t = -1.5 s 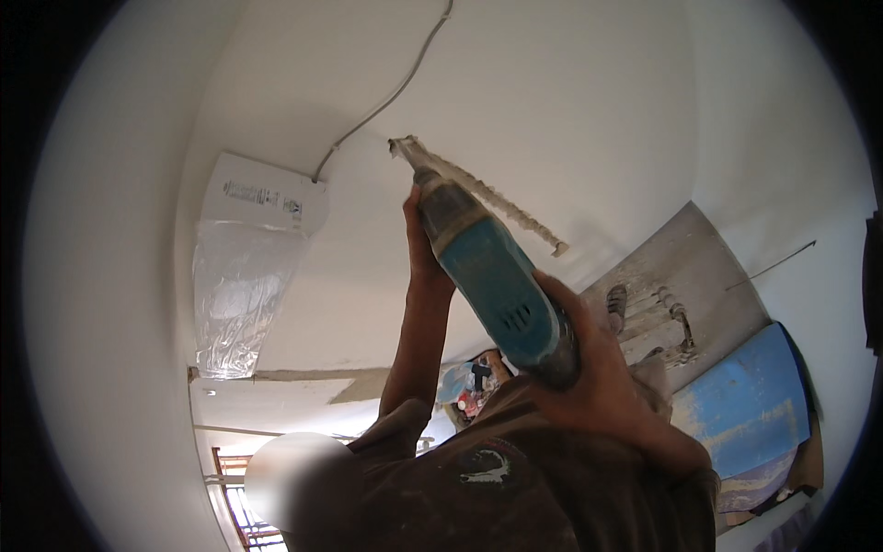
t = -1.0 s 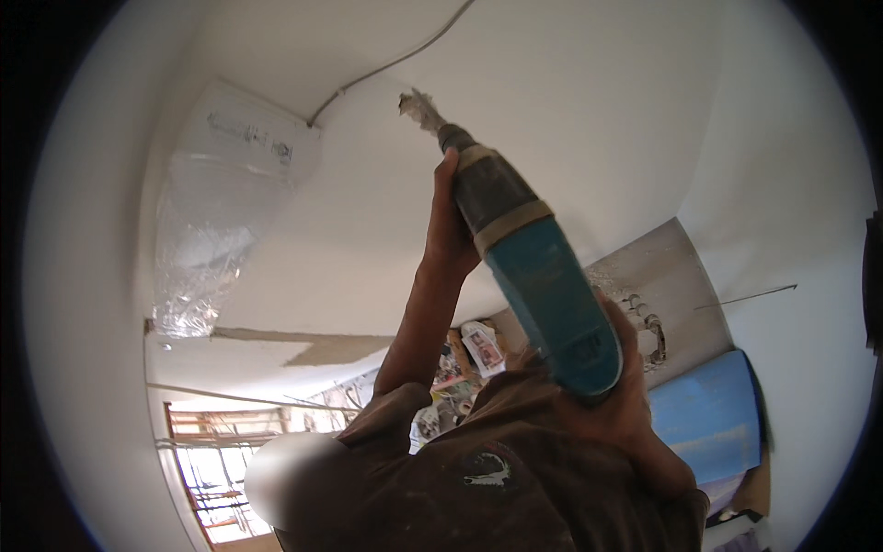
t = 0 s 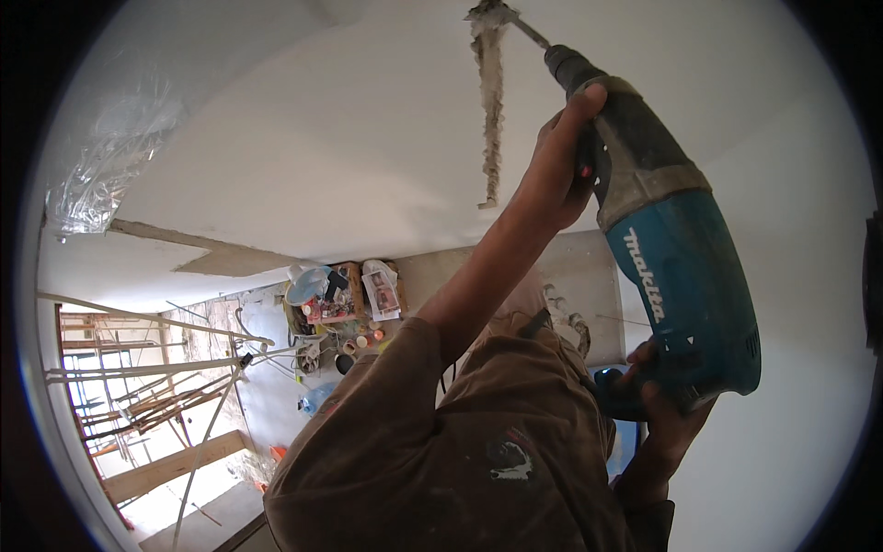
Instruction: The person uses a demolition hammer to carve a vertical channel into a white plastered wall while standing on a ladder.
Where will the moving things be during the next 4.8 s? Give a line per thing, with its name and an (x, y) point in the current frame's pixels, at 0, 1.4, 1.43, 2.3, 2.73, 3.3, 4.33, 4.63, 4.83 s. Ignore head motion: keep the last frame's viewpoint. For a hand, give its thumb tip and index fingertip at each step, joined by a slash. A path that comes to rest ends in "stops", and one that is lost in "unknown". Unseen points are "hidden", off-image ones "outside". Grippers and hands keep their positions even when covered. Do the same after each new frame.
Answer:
teal Makita demolition hammer: (658, 214) (637, 219) (636, 243) (565, 238) (616, 287) (611, 270) (642, 256) (617, 259) (606, 239)
left hand: (587, 93)/(615, 101) (556, 88)/(604, 106) (563, 101)/(610, 118) (477, 104)/(546, 108) (554, 145)/(601, 154) (553, 122)/(606, 137) (583, 112)/(627, 129) (562, 109)/(608, 128) (547, 92)/(597, 109)
right hand: (635, 386)/(655, 345) (613, 394)/(641, 352) (607, 409)/(635, 368) (539, 420)/(559, 384) (573, 428)/(572, 403) (570, 414)/(583, 391) (611, 412)/(620, 374) (595, 414)/(588, 389) (574, 406)/(582, 376)

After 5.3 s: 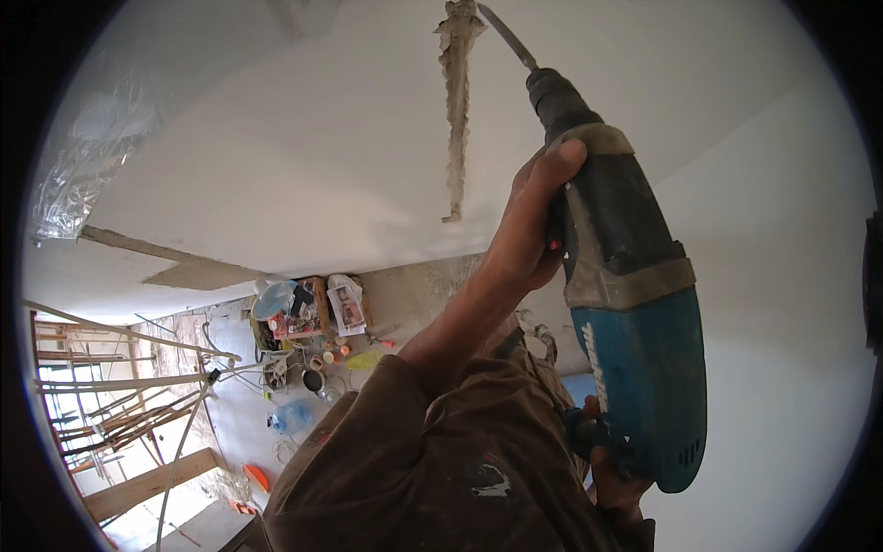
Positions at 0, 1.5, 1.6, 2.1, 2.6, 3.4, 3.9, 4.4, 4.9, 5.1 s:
teal Makita demolition hammer: (631, 290) (639, 286) (637, 261) (628, 184) (589, 284) (556, 277) (556, 267) (548, 209) (605, 279) (606, 254)
left hand: (568, 133)/(608, 144) (574, 125)/(617, 139) (569, 105)/(613, 123) (530, 49)/(586, 70) (505, 117)/(569, 128) (471, 112)/(545, 126) (479, 110)/(542, 129) (476, 82)/(534, 101) (555, 125)/(589, 148) (540, 94)/(588, 122)
right hand: (586, 447)/(631, 399) (599, 436)/(619, 403) (602, 424)/(619, 392) (621, 383)/(635, 353) (569, 430)/(593, 394) (548, 413)/(594, 353) (539, 417)/(598, 340) (518, 408)/(593, 315) (541, 446)/(621, 364) (544, 440)/(626, 356)

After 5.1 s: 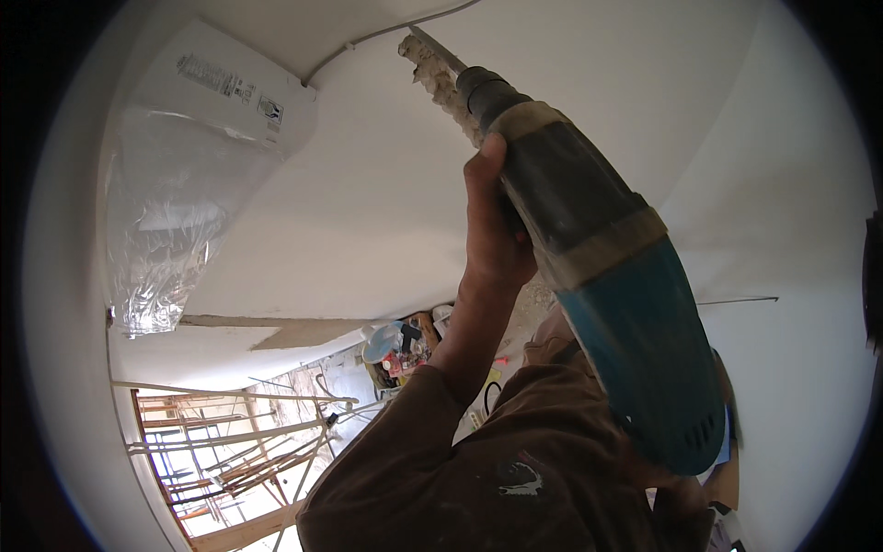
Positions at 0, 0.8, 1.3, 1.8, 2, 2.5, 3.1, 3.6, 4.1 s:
teal Makita demolition hammer: (604, 258) (621, 264) (547, 291) (534, 276) (522, 256) (572, 306) (599, 354) (579, 334) (607, 321)
left hand: (477, 134)/(550, 128) (448, 125)/(537, 114) (421, 168)/(501, 141) (411, 170)/(497, 137) (408, 158)/(490, 131) (467, 185)/(546, 185) (559, 264)/(581, 280) (538, 268)/(556, 282) (609, 291)/(599, 269)
right hand: (594, 445)/(662, 352) (625, 472)/(736, 354) (580, 463)/(649, 375) (565, 473)/(630, 365) (559, 450)/(612, 335) (611, 452)/(638, 360) (613, 450)/(649, 390) (631, 391)/(622, 353) (635, 343)/(642, 344)

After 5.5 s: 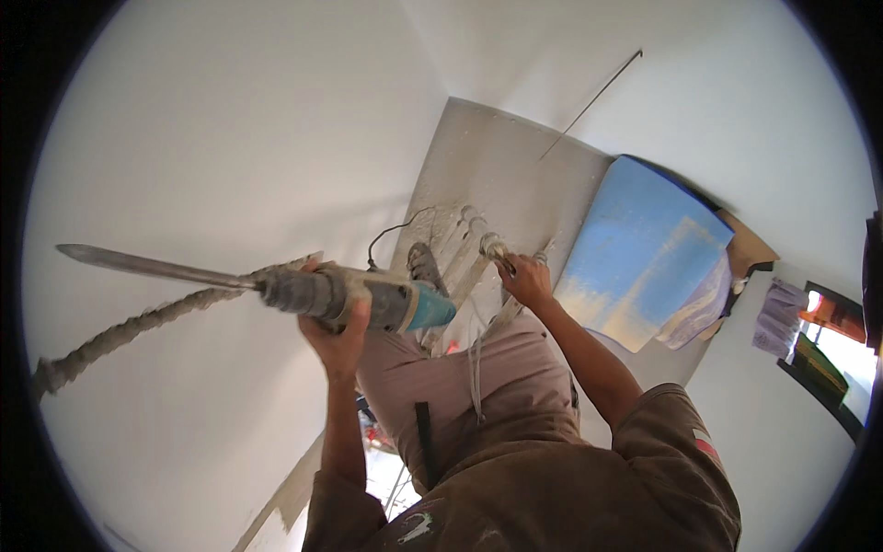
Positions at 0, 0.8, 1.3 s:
teal Makita demolition hammer: (375, 301) (455, 345) (481, 336)
left hand: (365, 301)/(314, 264) (422, 310)/(404, 304) (462, 302)/(425, 310)

